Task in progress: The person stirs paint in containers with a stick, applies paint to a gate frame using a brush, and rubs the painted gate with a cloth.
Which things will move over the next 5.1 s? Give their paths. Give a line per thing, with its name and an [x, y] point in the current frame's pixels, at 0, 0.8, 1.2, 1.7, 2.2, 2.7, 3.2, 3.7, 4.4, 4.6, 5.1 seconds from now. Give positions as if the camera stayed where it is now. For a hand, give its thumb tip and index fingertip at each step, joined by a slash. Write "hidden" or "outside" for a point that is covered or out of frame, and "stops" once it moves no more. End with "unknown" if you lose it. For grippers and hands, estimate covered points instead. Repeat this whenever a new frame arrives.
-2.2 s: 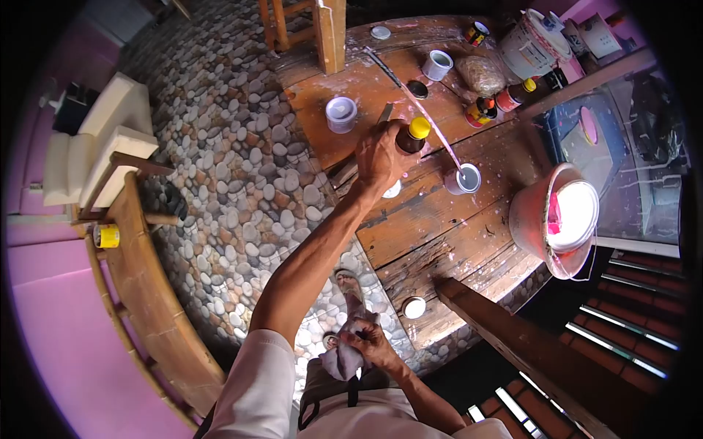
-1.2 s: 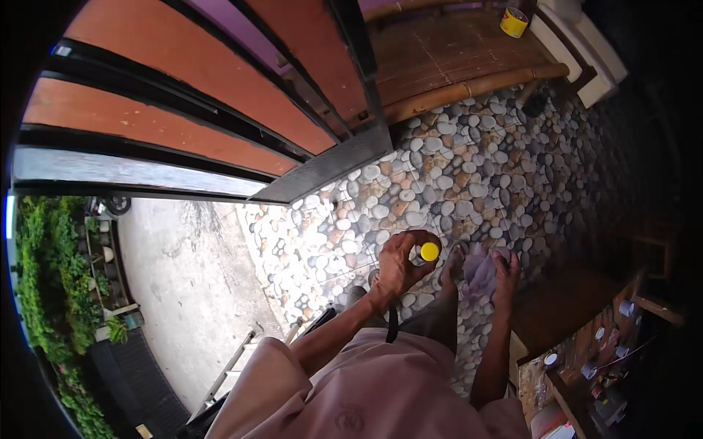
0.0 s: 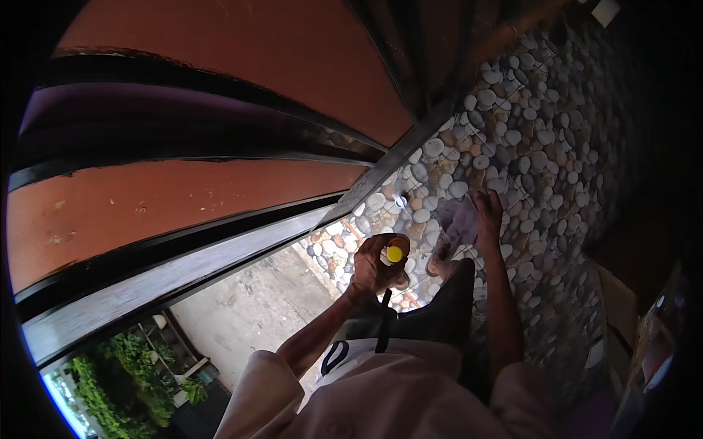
brown glass bottle: [390, 257] [433, 196] [431, 191] [433, 191] [433, 191] [431, 194] [433, 192] [435, 190] [440, 208] [445, 211] [449, 210]
yellow bottle cap: [393, 254] [432, 193] [434, 189] [439, 190] [444, 191] [449, 193] [452, 193] stops
paint-stained lilac cloth: [458, 223] [485, 207] [485, 207] [485, 207] [485, 207] [485, 207] [485, 207] [485, 207] [473, 213] stops
small whitish bottle stopper: hidden hidden hidden [434, 189] [435, 189] [436, 187] [436, 186] [465, 180] stops
left hand: [405, 262]/[395, 239] [440, 200]/[435, 189] [438, 194]/[435, 185] [437, 196]/[434, 184] [436, 191]/[434, 182] [435, 190]/[434, 183] [438, 195]/[435, 184] [439, 195]/[435, 182] [442, 216]/[442, 202] [444, 221]/[448, 206] [445, 220]/[450, 203]
right hand: [477, 193]/[477, 191] [464, 191]/[471, 186] [434, 194]/[437, 187] [444, 192]/[447, 184] [437, 194]/[436, 190] [438, 197]/[436, 187] [438, 190]/[440, 187] [469, 179]/[472, 178] [477, 211]/[478, 210] [483, 212]/[484, 209] [469, 212]/[472, 207]

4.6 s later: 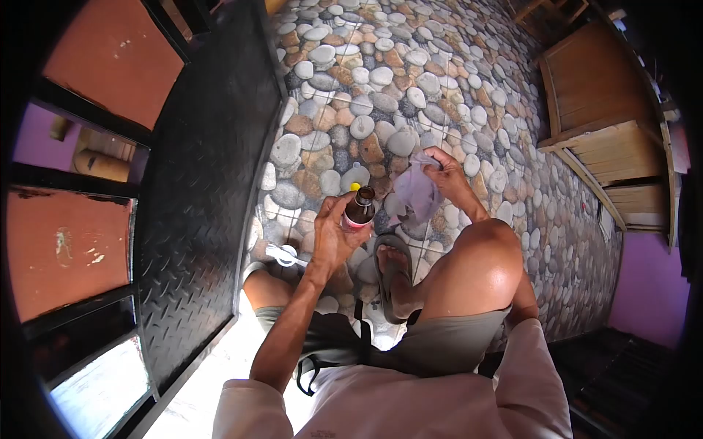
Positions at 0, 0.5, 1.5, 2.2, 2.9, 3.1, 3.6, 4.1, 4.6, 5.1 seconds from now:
brown glass bottle: [359, 209] [368, 184] [367, 189] [354, 203] [323, 214] stops
paint-stained lilac cloth: [416, 190] [422, 170] [388, 210] [382, 210] [393, 235] [392, 244] [369, 266] [361, 300] [333, 355] [313, 376]
left hand: [370, 228]/[358, 195] [375, 217]/[360, 168] [362, 221]/[355, 191] [365, 224]/[350, 193] [335, 222]/[318, 206] [333, 218]/[313, 206] [359, 269]/[346, 251] [350, 305]/[334, 286] [319, 357]/[311, 345] [291, 378]/[283, 366]
right hand: [423, 167]/[418, 162] [418, 147]/[416, 133] [395, 176]/[388, 168] [385, 189]/[380, 180] [406, 209]/[401, 200] [404, 218]/[398, 210] [367, 244]/[362, 237] [359, 296]/[344, 276] [334, 349]/[303, 322] [304, 385]/[279, 364]

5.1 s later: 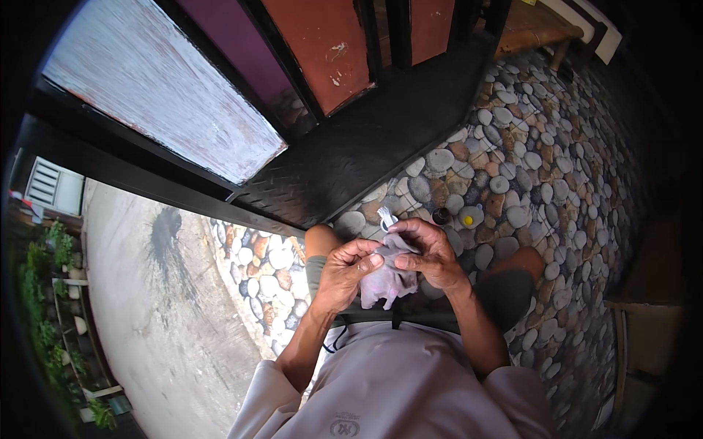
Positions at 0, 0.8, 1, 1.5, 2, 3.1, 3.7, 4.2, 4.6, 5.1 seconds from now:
paint-stained lilac cloth: [388, 274] [313, 186] [301, 165] [271, 160] [279, 155] [279, 155] [285, 184] [284, 182] [275, 178] [281, 186]
left hand: [376, 260]/[380, 248] [307, 202]/[310, 183] [305, 189]/[310, 175] [316, 241]/[318, 235] [308, 255]/[309, 250] [310, 256]/[310, 250] [306, 259]/[308, 255] [308, 260]/[309, 255] [278, 254]/[274, 247] [283, 256]/[281, 249]
right hand: [396, 259]/[390, 235] [301, 160]/[304, 145] [287, 145]/[288, 125] [284, 142]/[271, 120] [290, 145]/[273, 129] [289, 146]/[273, 129] [296, 161]/[291, 142] [293, 161]/[287, 144] [283, 169]/[283, 152] [295, 159]/[302, 148]

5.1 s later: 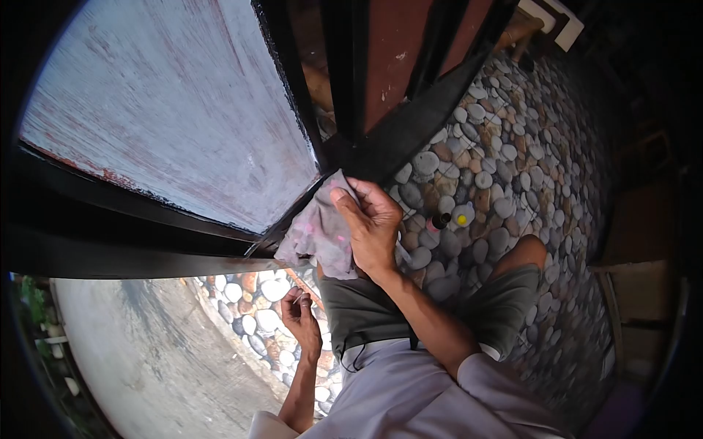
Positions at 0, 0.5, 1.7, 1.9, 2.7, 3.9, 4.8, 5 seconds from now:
paint-stained lilac cloth: [320, 228] [319, 228] [273, 292] [272, 285] [252, 254] [337, 252] [539, 26] [522, 61]
left hand: [304, 297]/[298, 289] [306, 300]/[300, 293] [283, 320]/[278, 309] [292, 337]/[265, 302] [290, 310]/[283, 276] [359, 288]/[339, 266] [131, 322]/[115, 291] [136, 311]/[120, 284]
right hand: [335, 193]/[339, 178] [327, 189]/[331, 181] [273, 288]/[273, 269] [275, 281]/[275, 261] [259, 266]/[251, 244] [338, 253]/[337, 228] unknown

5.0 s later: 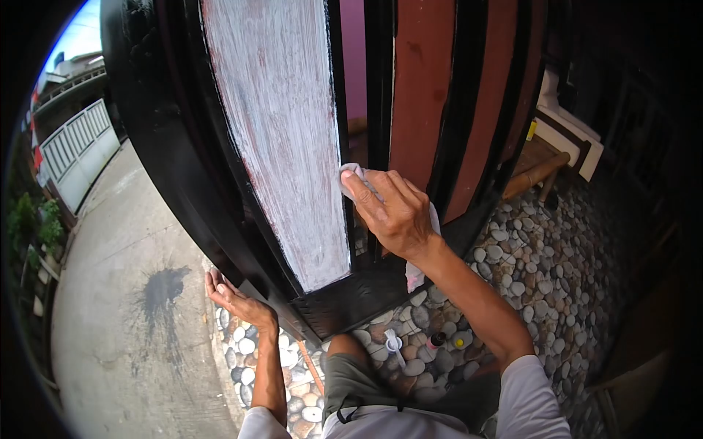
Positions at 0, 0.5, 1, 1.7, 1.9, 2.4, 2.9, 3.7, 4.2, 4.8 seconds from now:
paint-stained lilac cloth: [423, 225] [412, 248] [390, 262] [381, 210] [390, 185] [397, 59] [409, 79] [394, 66] [399, 44] [396, 131]
left hand: [218, 288]/[209, 272] [196, 267]/[192, 256] stops
right hand: [362, 195]/[345, 170] [360, 199]/[346, 178] [362, 212]/[350, 195] [365, 154]/[345, 128] [363, 107]/[342, 75] outside outside outside outside [347, 22]/[332, 7]

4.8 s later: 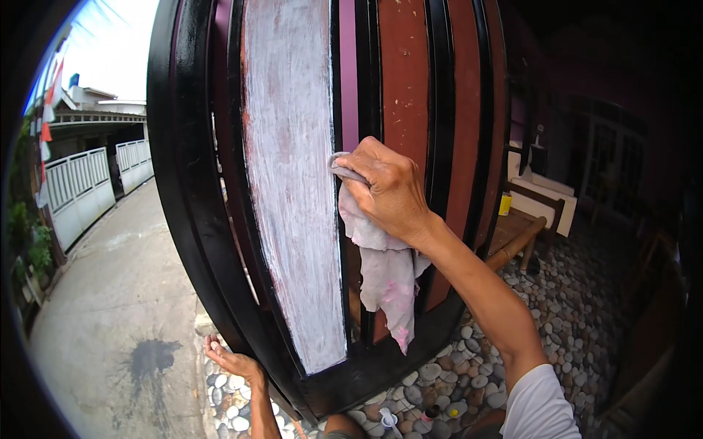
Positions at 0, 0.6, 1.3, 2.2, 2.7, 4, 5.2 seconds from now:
paint-stained lilac cloth: [382, 255] [377, 154] [374, 110] [397, 168] [381, 328] [291, 375] [300, 377]
left hand: [212, 346]/[209, 336] [212, 347]/[208, 337] [212, 347]/[209, 338] [212, 347]/[210, 337] [393, 380]/[355, 339] [287, 378]/[289, 360] [275, 355]/[276, 332]
right hand: [349, 172]/[339, 160] [338, 31]/[338, 28] outside [349, 53]/[344, 49] [369, 249]/[362, 234] [277, 310]/[271, 295] [266, 276]/[264, 263]

